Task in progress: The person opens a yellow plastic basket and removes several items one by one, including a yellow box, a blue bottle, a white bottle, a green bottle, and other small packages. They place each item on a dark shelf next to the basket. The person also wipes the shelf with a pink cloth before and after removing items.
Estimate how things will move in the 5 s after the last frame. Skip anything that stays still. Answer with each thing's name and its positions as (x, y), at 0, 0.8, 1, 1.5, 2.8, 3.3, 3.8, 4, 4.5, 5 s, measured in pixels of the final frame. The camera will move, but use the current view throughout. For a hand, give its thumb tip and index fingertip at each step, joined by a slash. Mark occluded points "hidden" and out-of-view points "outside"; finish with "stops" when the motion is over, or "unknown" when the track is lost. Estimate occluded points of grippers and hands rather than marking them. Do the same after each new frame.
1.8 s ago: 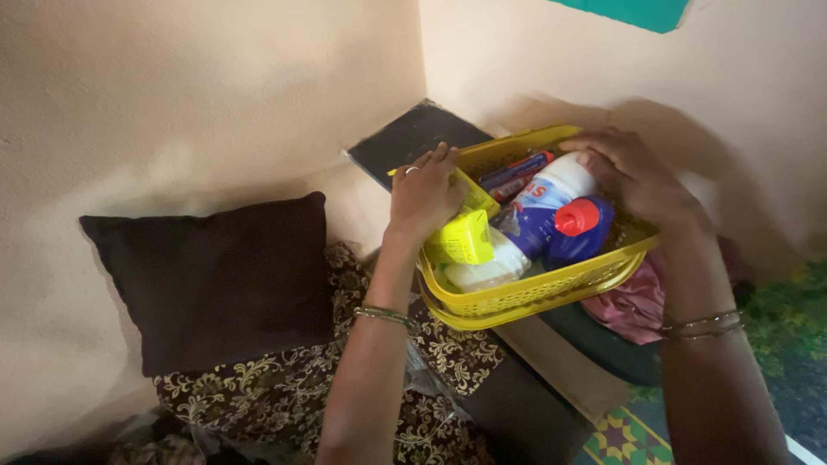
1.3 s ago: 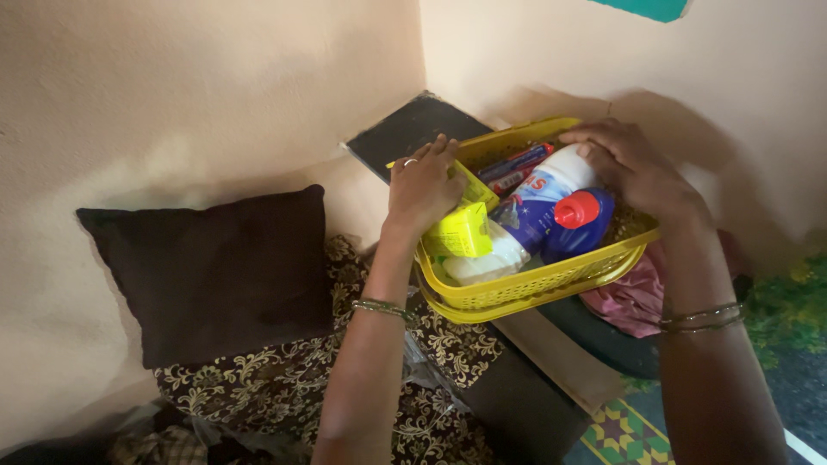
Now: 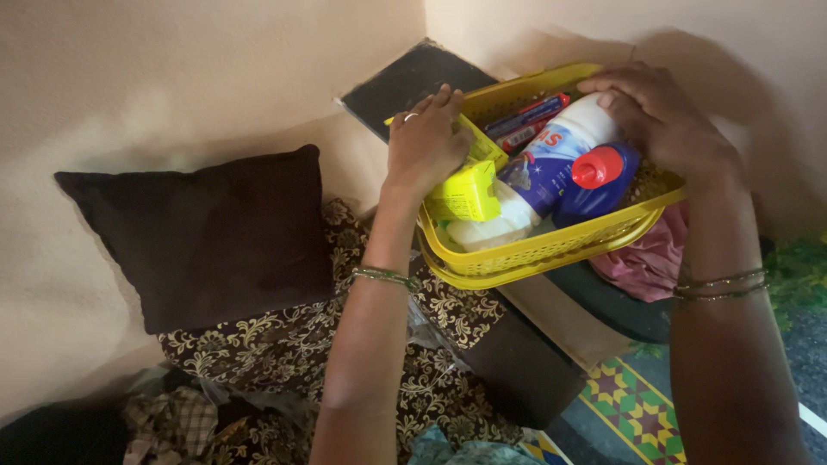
left hand: (465, 134)/(456, 90) (466, 134)/(458, 92) (466, 135)/(457, 92) (469, 137)/(458, 91) (473, 134)/(465, 90) (427, 146)/(403, 99) (426, 151)/(411, 95) (424, 132)/(409, 134) (418, 123)/(392, 103) (418, 119)/(409, 117)
right hand: (601, 99)/(590, 89) (603, 103)/(591, 92) (604, 103)/(591, 95) (603, 101)/(590, 92) (613, 106)/(599, 89) (637, 80)/(625, 67) (646, 84)/(635, 71) (651, 78)/(638, 71) (628, 73)/(615, 72) (618, 70)/(606, 69)

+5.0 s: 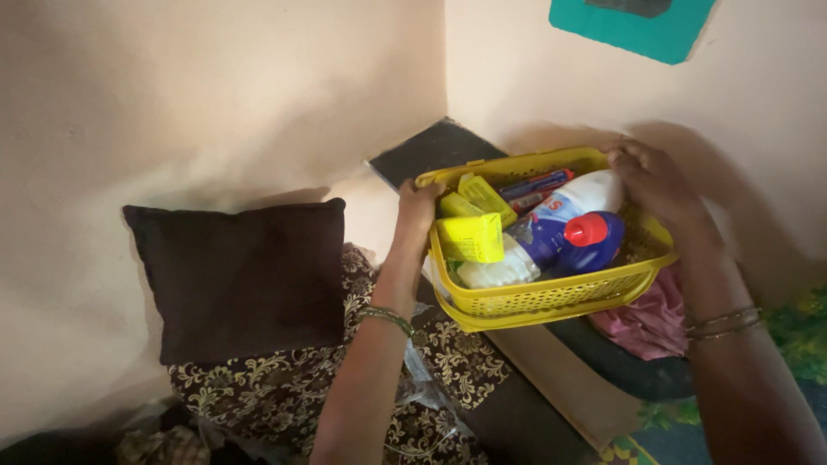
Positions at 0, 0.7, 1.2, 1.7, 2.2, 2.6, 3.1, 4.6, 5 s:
yellow plastic basket with lid: (548, 243) (550, 247) (553, 252) (556, 248) (555, 250) (555, 251) (555, 253) (508, 203) (507, 204)
left hand: (438, 185)/(430, 183) (433, 187)/(413, 175) (434, 184)/(445, 188) (436, 185)/(447, 179) (435, 190)/(439, 168) (436, 188)/(436, 166) (440, 192)/(439, 167) (406, 150)/(407, 138) (414, 172)/(402, 156)
right hand: (613, 156)/(603, 154) (608, 164)/(594, 149) (608, 169)/(587, 155) (612, 165)/(586, 151) (608, 165)/(584, 148) (612, 166)/(583, 147) (645, 209)/(645, 176) (604, 169)/(588, 156) (612, 169)/(590, 148)

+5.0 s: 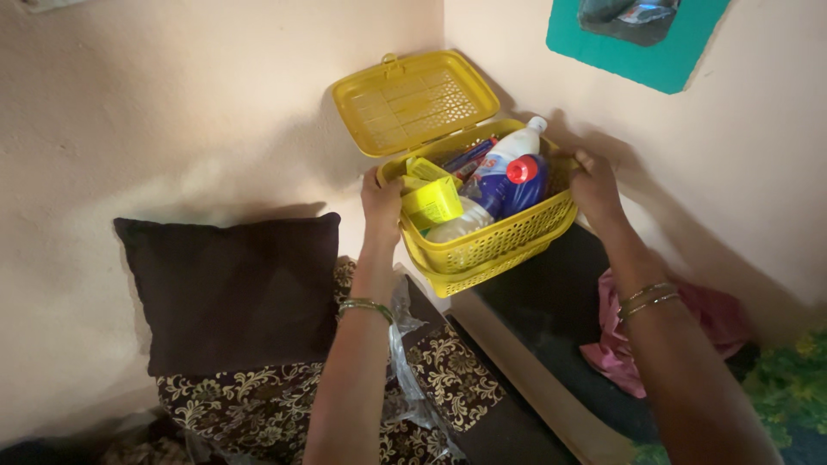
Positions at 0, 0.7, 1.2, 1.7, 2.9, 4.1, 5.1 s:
yellow plastic basket with lid: (481, 207) (490, 209) (485, 210) (487, 207) (454, 171) (440, 164) (440, 164)
pink cloth: (659, 328) (659, 328) (659, 328) (659, 328) (659, 328) (659, 328) (585, 288)
left hand: (398, 179)/(389, 167) (387, 158)/(397, 151) (378, 153)/(387, 154) (376, 150)/(382, 157) (345, 121)/(349, 126) (468, 202)/(451, 164) (538, 288)/(522, 254)
right hand: (572, 173)/(551, 155) (577, 177)/(561, 158) (572, 177)/(559, 159) (588, 164)/(570, 151) (457, 205)/(519, 147) (569, 306)/(570, 256) (547, 281)/(562, 254)

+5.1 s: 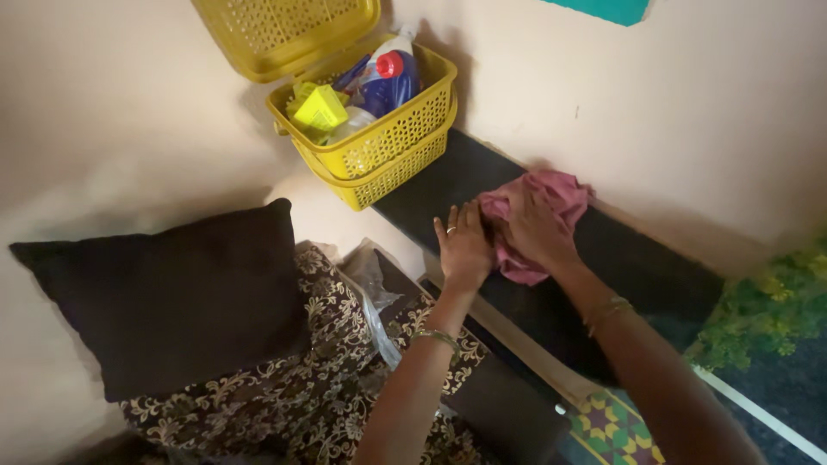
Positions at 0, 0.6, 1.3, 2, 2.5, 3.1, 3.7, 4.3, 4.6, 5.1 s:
pink cloth: (534, 222) (531, 187) (534, 187) (476, 166) (438, 178) (474, 163) (464, 156) (466, 162) (479, 166) (528, 201)
left hand: (491, 232)/(471, 201) (477, 237)/(474, 205) (453, 216)/(451, 188) (437, 206)/(422, 176) (439, 198)/(410, 178) (445, 200)/(413, 182) stops
right hand: (499, 223)/(509, 194) (488, 186)/(494, 166) (498, 179)/(506, 155) (449, 162)/(455, 147) (417, 204)/(404, 183) (459, 159)/(463, 151) (450, 154)/(450, 139) (453, 159)/(457, 149) (465, 159)/(466, 150) (512, 184)/(520, 176)

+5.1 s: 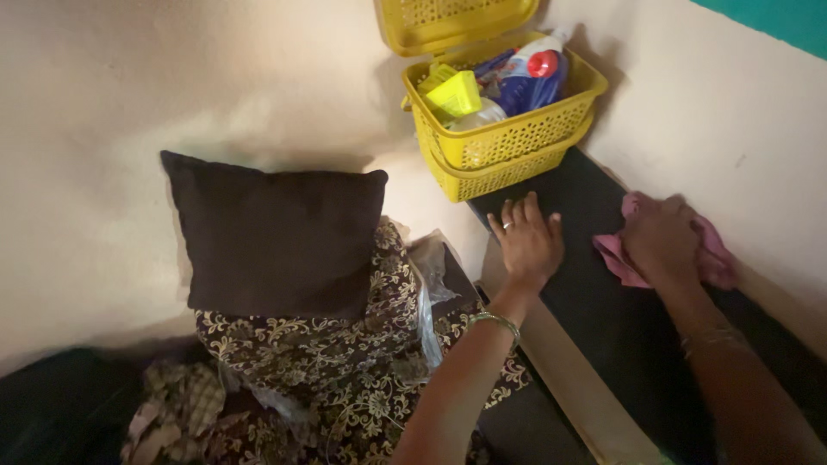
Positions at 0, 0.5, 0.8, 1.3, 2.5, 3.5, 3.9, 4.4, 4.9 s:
pink cloth: (664, 244) (646, 252) (611, 235) (574, 216) (560, 210) (556, 219) (572, 213) (582, 192) (598, 186)
left hand: (556, 213)/(528, 190) (538, 218)/(517, 195) (532, 229)/(505, 201) (529, 215)/(498, 199) (537, 212)/(526, 205) (564, 219)/(542, 195) (553, 217)/(544, 188) (555, 219)/(543, 184) (547, 221)/(537, 186)
right hand: (631, 217)/(643, 210) (601, 239)/(592, 236) (570, 224)/(560, 212) (534, 226)/(518, 211) (587, 204)/(581, 195) (583, 186)/(576, 173) (558, 226)/(539, 202) (587, 188)/(574, 184) (607, 184)/(600, 162)

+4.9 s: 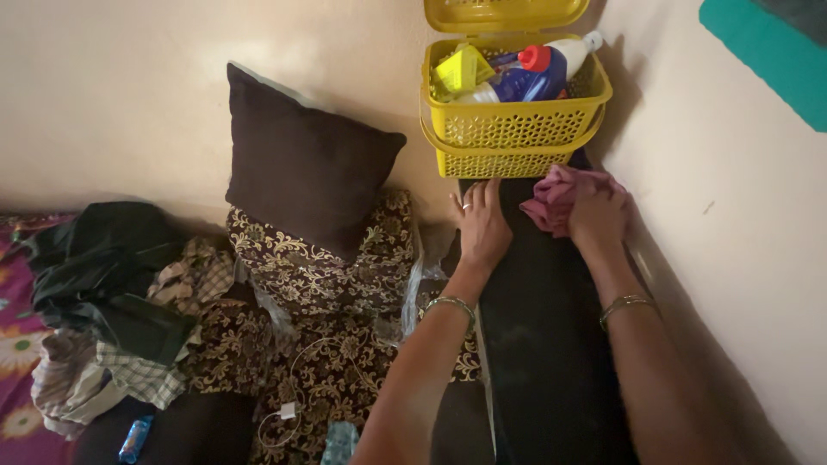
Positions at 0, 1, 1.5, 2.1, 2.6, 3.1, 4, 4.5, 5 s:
pink cloth: (572, 201) (511, 245) (514, 286) (558, 298) (548, 309) (594, 352) (515, 355) (508, 294) (509, 244)
left hand: (495, 211)/(494, 175) (499, 236)/(485, 212) (512, 286)/(504, 243) (552, 322)/(531, 264) (529, 309)/(504, 271) (564, 349)/(558, 309) (478, 302)/(496, 282) (480, 278)/(483, 255) (479, 274)/(489, 211)
right hand: (581, 202)/(583, 179) (503, 250)/(493, 216) (526, 281)/(514, 262) (565, 299)/(550, 276) (558, 322)/(554, 299) (606, 368)/(598, 322) (520, 362)/(514, 318) (493, 284)/(491, 246) (507, 236)/(503, 212)

